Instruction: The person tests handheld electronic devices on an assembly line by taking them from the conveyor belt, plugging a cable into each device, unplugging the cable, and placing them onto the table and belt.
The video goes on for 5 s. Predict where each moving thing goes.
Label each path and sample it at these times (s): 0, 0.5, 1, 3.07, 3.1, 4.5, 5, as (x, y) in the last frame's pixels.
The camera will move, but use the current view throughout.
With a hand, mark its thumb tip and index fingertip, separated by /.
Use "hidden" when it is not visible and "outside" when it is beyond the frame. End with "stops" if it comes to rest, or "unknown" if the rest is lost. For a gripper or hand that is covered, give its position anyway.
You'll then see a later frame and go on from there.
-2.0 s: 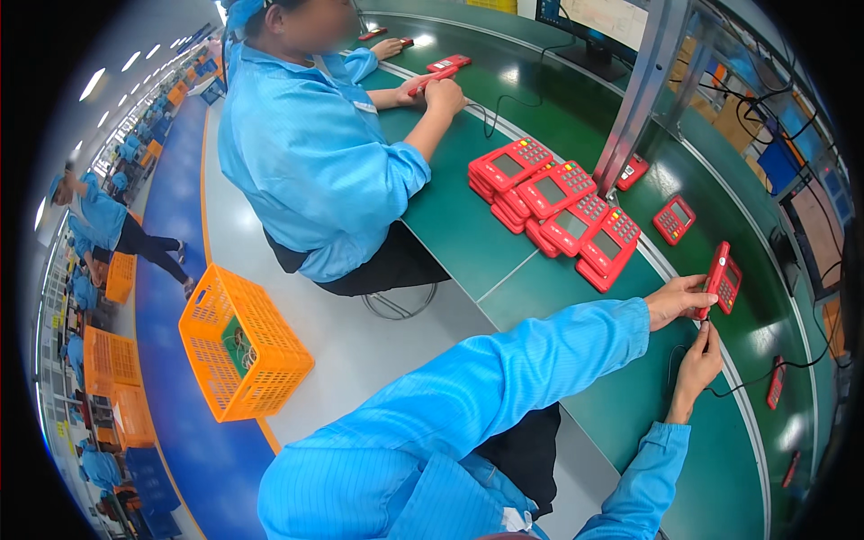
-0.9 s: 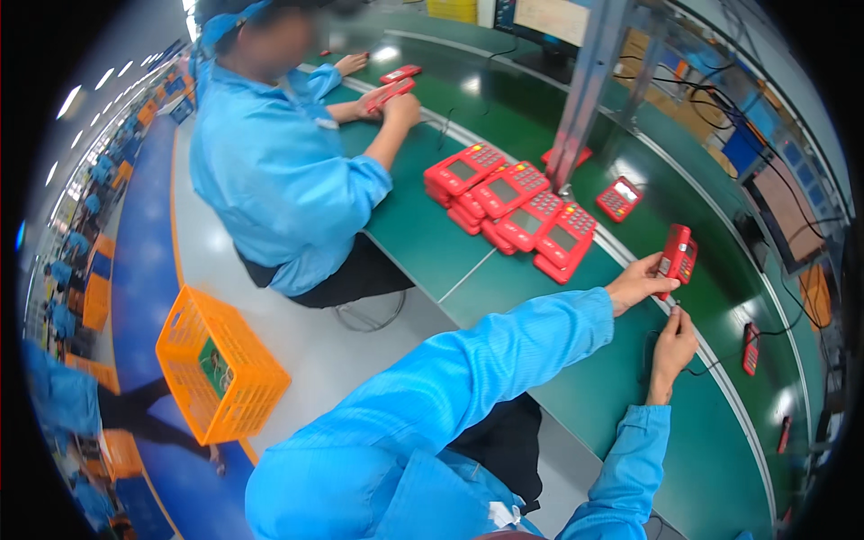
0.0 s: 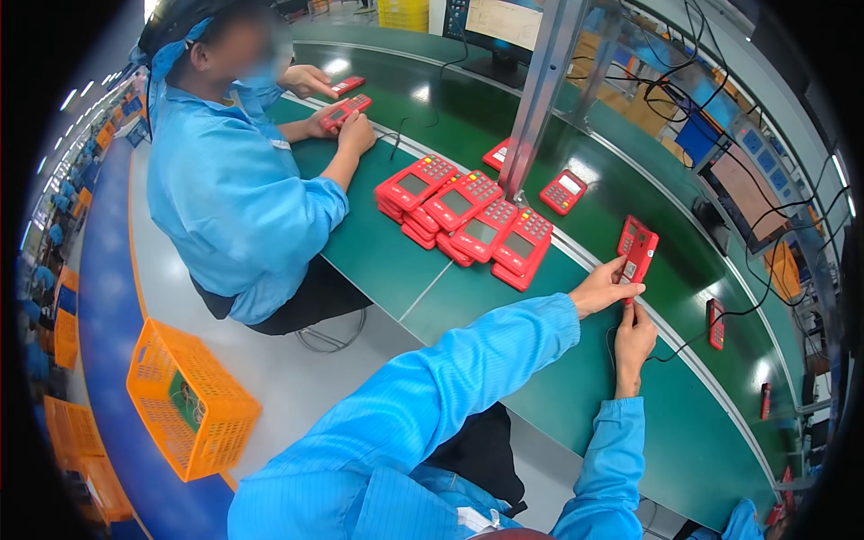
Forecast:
red handheld payment terminal: (636, 262) (642, 258) (644, 272) (648, 277) (648, 277) (654, 286) (659, 288)
left hand: (641, 290)/(641, 262) (642, 293)/(644, 266) (629, 299)/(623, 251) (619, 297)/(622, 248) (620, 298)/(623, 249) (617, 299)/(623, 249) (617, 302)/(630, 249)

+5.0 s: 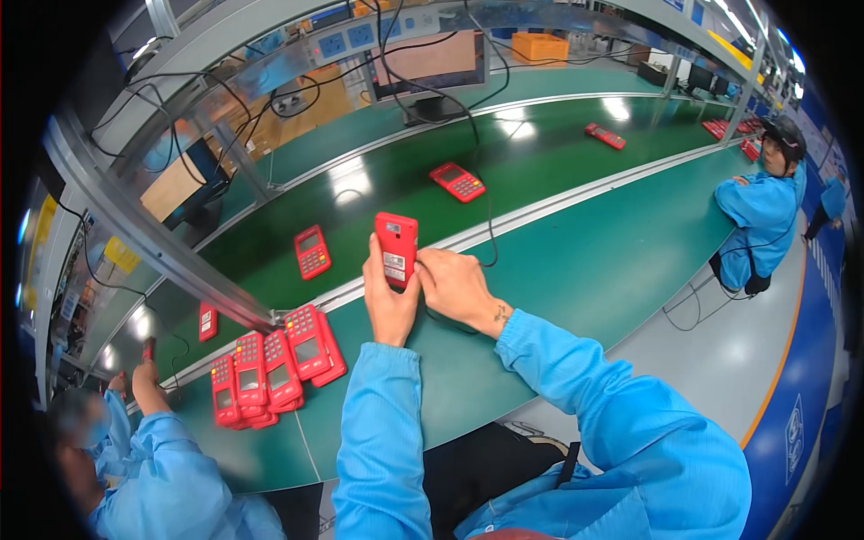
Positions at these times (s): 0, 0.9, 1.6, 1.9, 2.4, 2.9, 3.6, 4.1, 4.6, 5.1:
red handheld payment terminal: (396, 248) (341, 244) (312, 264) stops
red handheld payment terminal: (223, 389) (223, 389) (225, 377) (214, 387) (363, 259) (387, 260) (387, 277) (378, 288) (369, 268) (379, 269)
black cable with plug: (419, 263) (418, 258) (415, 255) (414, 257) (405, 258) (411, 247) (417, 249) (396, 279) (386, 288) (400, 293)
left hand: (417, 272)/(373, 234) (370, 245)/(336, 239) (242, 397)/(209, 380) (230, 405)/(199, 397) (349, 293)/(372, 264) (409, 292)/(377, 260) (379, 276)/(383, 274) (386, 276)/(405, 278) (393, 288)/(353, 270) (396, 292)/(353, 268)
right hand: (421, 269)/(421, 263) (425, 267)/(419, 256) (424, 263)/(417, 253) (422, 264)/(414, 251) (411, 268)/(415, 260) (416, 250)/(416, 244) (417, 257)/(420, 252) (396, 290)/(398, 280) (395, 293)/(395, 290) (400, 293)/(404, 295)

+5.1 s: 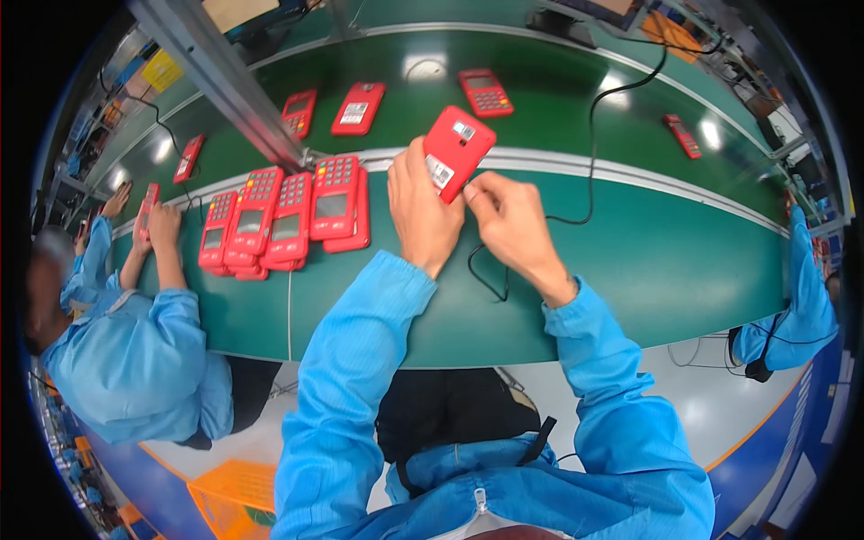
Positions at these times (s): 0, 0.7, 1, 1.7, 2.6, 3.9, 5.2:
red handheld payment terminal: (454, 153) (461, 148) (456, 147) hidden (276, 152) (208, 230) (211, 234)
black cable with plug: (468, 188) (476, 178) (472, 177) (468, 177) (489, 167) (470, 202) (514, 167)
right hand: (470, 188)/(471, 192) (474, 185)/(475, 177) (472, 186)/(474, 176) (469, 186)/(469, 177) (490, 182)/(485, 163) (476, 209)/(474, 199) (513, 176)/(520, 182)

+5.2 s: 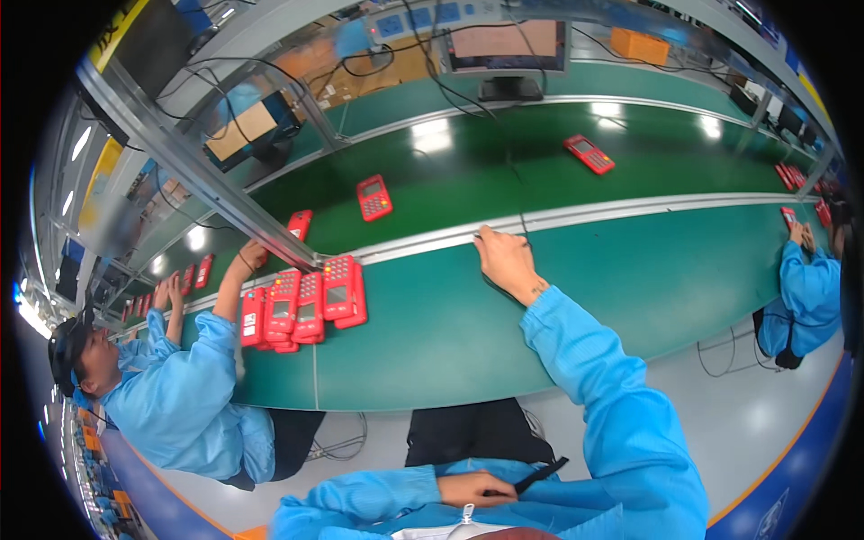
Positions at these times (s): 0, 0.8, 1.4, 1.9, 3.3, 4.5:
red handheld payment terminal: (589, 154) (589, 154) (589, 154) (589, 154) (503, 163) (408, 222)
black cable with plug: (478, 235) (478, 230) (481, 230) (487, 229) (553, 185) (470, 225)
left hand: (505, 510)/(511, 511) (518, 504)/(522, 503) (530, 505)/(539, 500) (541, 506)/(543, 503) (479, 233)/(493, 223) (472, 233)/(453, 202)
right hand: (478, 243)/(486, 245) (477, 239)/(483, 234) (480, 237)/(486, 233) (485, 235)/(491, 231) (530, 181)/(554, 184) (474, 230)/(479, 233)

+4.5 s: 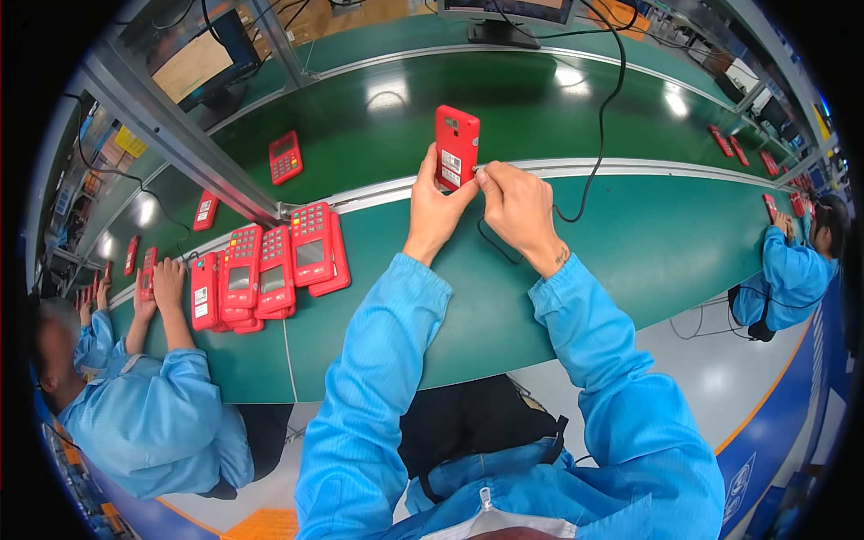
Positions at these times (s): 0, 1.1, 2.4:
left hand: (478, 179)/(454, 144) (482, 188)/(452, 149) (463, 188)/(429, 154)
right hand: (483, 175)/(487, 180) (487, 183)/(488, 188) (471, 189)/(469, 181)

